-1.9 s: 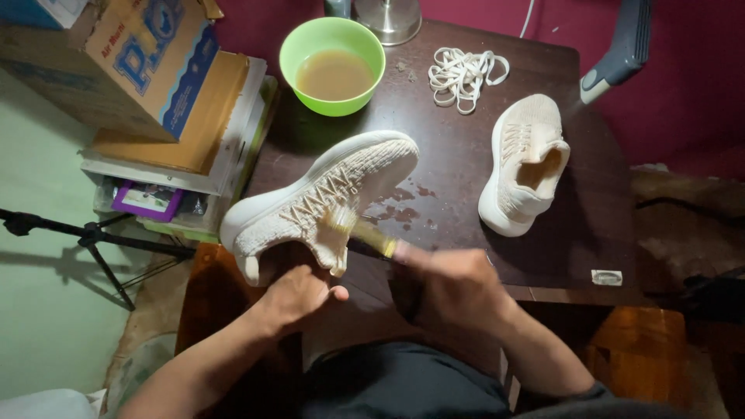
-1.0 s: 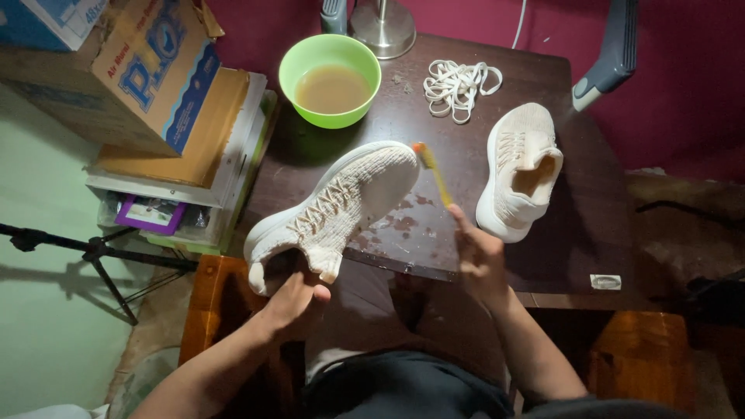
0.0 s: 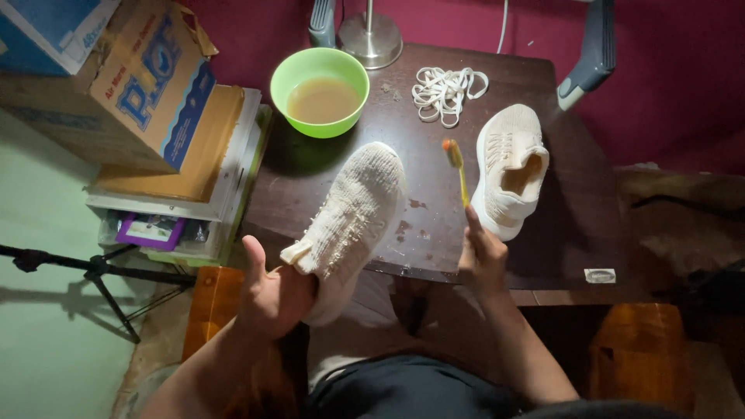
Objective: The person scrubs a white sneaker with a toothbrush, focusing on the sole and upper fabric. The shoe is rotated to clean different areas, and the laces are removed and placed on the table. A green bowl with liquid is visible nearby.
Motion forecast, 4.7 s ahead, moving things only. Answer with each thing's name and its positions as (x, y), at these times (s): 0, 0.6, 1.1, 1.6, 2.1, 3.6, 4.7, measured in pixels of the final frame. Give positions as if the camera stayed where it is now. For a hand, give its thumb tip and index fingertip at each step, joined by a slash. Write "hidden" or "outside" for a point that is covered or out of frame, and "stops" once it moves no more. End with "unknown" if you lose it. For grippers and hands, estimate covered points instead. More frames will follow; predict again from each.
white knit sneaker: (352, 227) (354, 221) (323, 233) (318, 242) (328, 274) (332, 283) (346, 275)
yellow toothbrush: (461, 178) (428, 209) (430, 190) (429, 206) (423, 224) (413, 226) (382, 264)
left hand: (239, 240)/(328, 231) (285, 260)/(336, 254) (365, 319)/(340, 311) (348, 300)/(312, 299) (307, 275)/(317, 268) (328, 267)/(312, 263) (339, 260)/(321, 277)
right hand: (465, 237)/(452, 226) (460, 247)/(450, 227) (446, 261)/(434, 224) (455, 275)/(441, 236) (457, 272)/(444, 248) (450, 286)/(428, 258) (404, 324)/(394, 287)

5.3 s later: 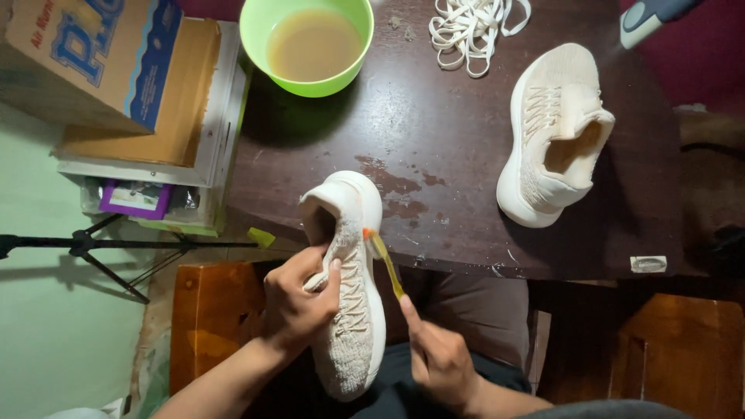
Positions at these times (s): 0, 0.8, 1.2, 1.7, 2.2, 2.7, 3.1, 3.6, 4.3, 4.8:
white knit sneaker: (348, 283) (346, 279) (343, 279) (332, 262) (323, 258) (316, 258) (310, 249) (312, 248) (289, 254) (294, 258)
yellow toothbrush: (388, 264) (389, 246) (388, 224) (403, 200) (385, 226) (369, 263) (358, 290) (332, 364) (405, 210) (365, 269)
left hand: (335, 263)/(330, 274) (334, 262)/(338, 257) (328, 260)/(307, 282) (313, 239)/(295, 258) (309, 230)/(291, 246) (301, 227)/(280, 242) (296, 223)/(265, 236) (297, 220)/(264, 235) (296, 207)/(294, 201) (291, 213)/(301, 189)
right hand: (417, 331)/(404, 300) (431, 297)/(415, 270) (436, 277)/(415, 249) (435, 264)/(418, 237) (433, 267)/(413, 241) (424, 296)/(398, 284) (416, 326)/(388, 313) (403, 378)/(370, 370) (427, 274)/(408, 246) (429, 299)/(400, 281)

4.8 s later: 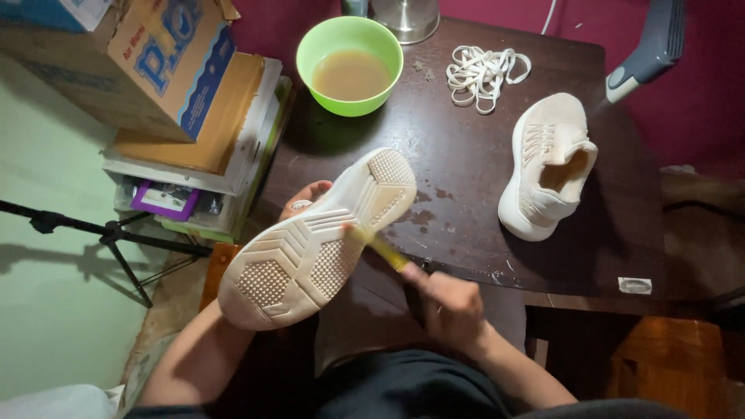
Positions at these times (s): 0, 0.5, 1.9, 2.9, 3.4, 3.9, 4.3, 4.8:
white knit sneaker: (317, 244) (363, 232) (372, 194) (376, 196) (382, 211) (387, 216) (397, 224) (402, 225)
yellow toothbrush: (382, 249) (420, 232) (435, 251) (380, 298) (452, 226) (383, 304) (473, 225) (470, 207)
left hand: (321, 203)/(329, 187) (327, 237)/(320, 223) (321, 233)/(305, 241) (332, 242)/(315, 249) (336, 252)/(314, 258) (344, 255)/(321, 262) (352, 271)/(325, 271) (367, 284)/(349, 285)
right hand: (434, 279)/(410, 261) (421, 275)/(428, 214) (473, 292)/(454, 284) (457, 327)/(430, 301) (468, 265)/(480, 272) (448, 329)/(426, 304) (499, 279)/(478, 261) (508, 257)/(498, 230)

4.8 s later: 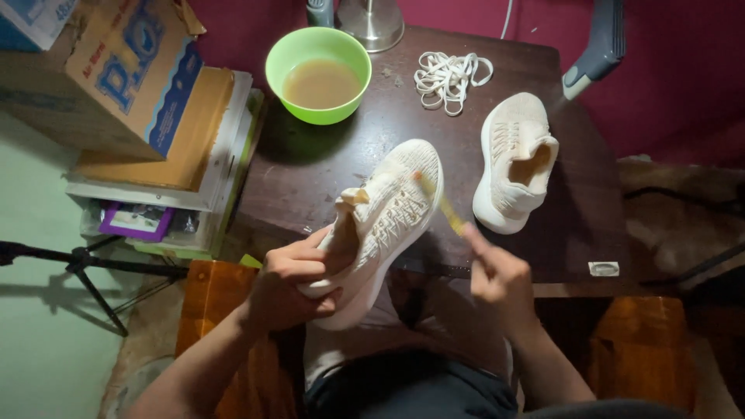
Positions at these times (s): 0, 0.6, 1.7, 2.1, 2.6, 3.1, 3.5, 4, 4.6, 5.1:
white knit sneaker: (378, 229) (395, 230) (689, 189) (681, 198) (596, 187) (531, 171) (512, 173) (510, 166) stops
white knit sneaker: (514, 163) (514, 163) (514, 163) (514, 163) (511, 158) (466, 164) (436, 185) (377, 199) (379, 201) (380, 207)
yellow toothbrush: (445, 207) (457, 189) outside outside (667, 151) (570, 132) (560, 136) (376, 255) (372, 242) (415, 198)
left hand: (348, 290)/(330, 292) (363, 294)/(340, 305) (657, 289)/(651, 283) (603, 281)/(625, 233) (518, 216)/(510, 188) (477, 233)/(471, 215) (410, 237)/(406, 199) (340, 230)/(322, 212) (344, 246)/(316, 216) (348, 255)/(314, 229)
right hand: (484, 254)/(473, 227) (479, 248)/(472, 220) (660, 257)/(693, 245) (716, 245)/(722, 239) (624, 202)/(626, 183) (548, 177)/(556, 181) (540, 177)/(558, 189) (430, 278)/(413, 252) (431, 272)/(406, 236) (470, 249)/(443, 204)

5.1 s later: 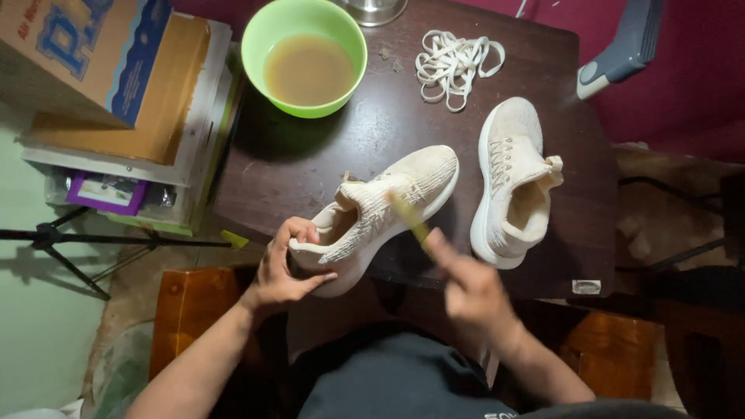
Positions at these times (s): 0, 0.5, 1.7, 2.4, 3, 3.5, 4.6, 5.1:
white knit sneaker: (372, 218) (383, 205) (379, 219) (377, 223) (374, 225) (379, 212) (380, 197) (376, 189)
yellow toothbrush: (411, 219) (455, 197) (448, 187) (401, 240) (406, 225) (449, 201) (415, 222) (451, 204)
left hand: (336, 278)/(300, 249) (336, 270)/(307, 269) (357, 290)/(359, 285) (339, 283)/(344, 292) (334, 279)/(338, 297) (350, 274)/(324, 268) (312, 268)/(327, 274) (312, 263)/(311, 274)
right hand: (464, 277)/(440, 231) (474, 246)/(470, 215) (455, 264)/(444, 215) (450, 298)/(422, 261) (454, 287)/(427, 246) (466, 261)/(455, 231) (471, 252)/(455, 222) (482, 246)/(481, 209)

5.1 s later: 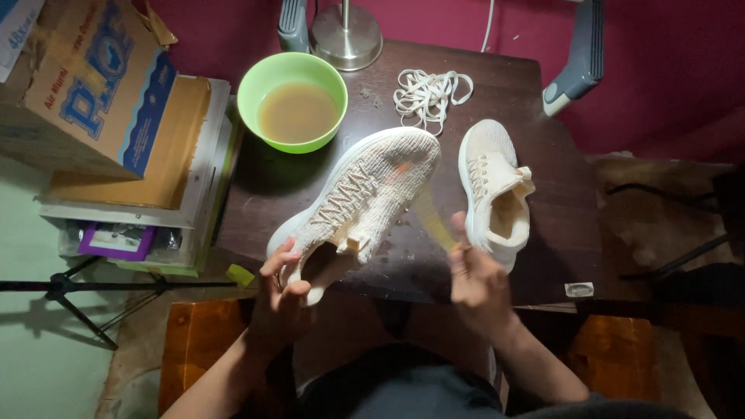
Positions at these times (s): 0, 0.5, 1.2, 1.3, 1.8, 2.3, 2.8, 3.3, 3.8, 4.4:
white knit sneaker: (357, 208) (357, 212) (351, 205) (354, 205) (352, 199) (342, 193) (346, 199) (355, 203) (354, 210) (354, 220)
yellow toothbrush: (431, 218) (444, 186) (457, 180) (414, 217) (399, 234) (390, 244) (428, 201) (422, 218) (419, 230) (404, 226)
left hand: (305, 283)/(304, 292) (311, 286)/(311, 292) (306, 278)/(291, 284) (312, 277)/(292, 286) (317, 276)/(289, 284) (316, 273)/(286, 280) (317, 270)/(289, 274) (329, 267)/(303, 266) (328, 266)/(309, 255) (331, 263)/(307, 261)
right hand: (463, 254)/(458, 220) (469, 246)/(460, 217) (468, 236)/(460, 221) (454, 250)/(444, 244) (444, 261)/(430, 236) (430, 272)/(415, 251) (448, 260)/(435, 239) (440, 260)/(433, 237) (434, 269)/(429, 245) (423, 259)/(415, 234)

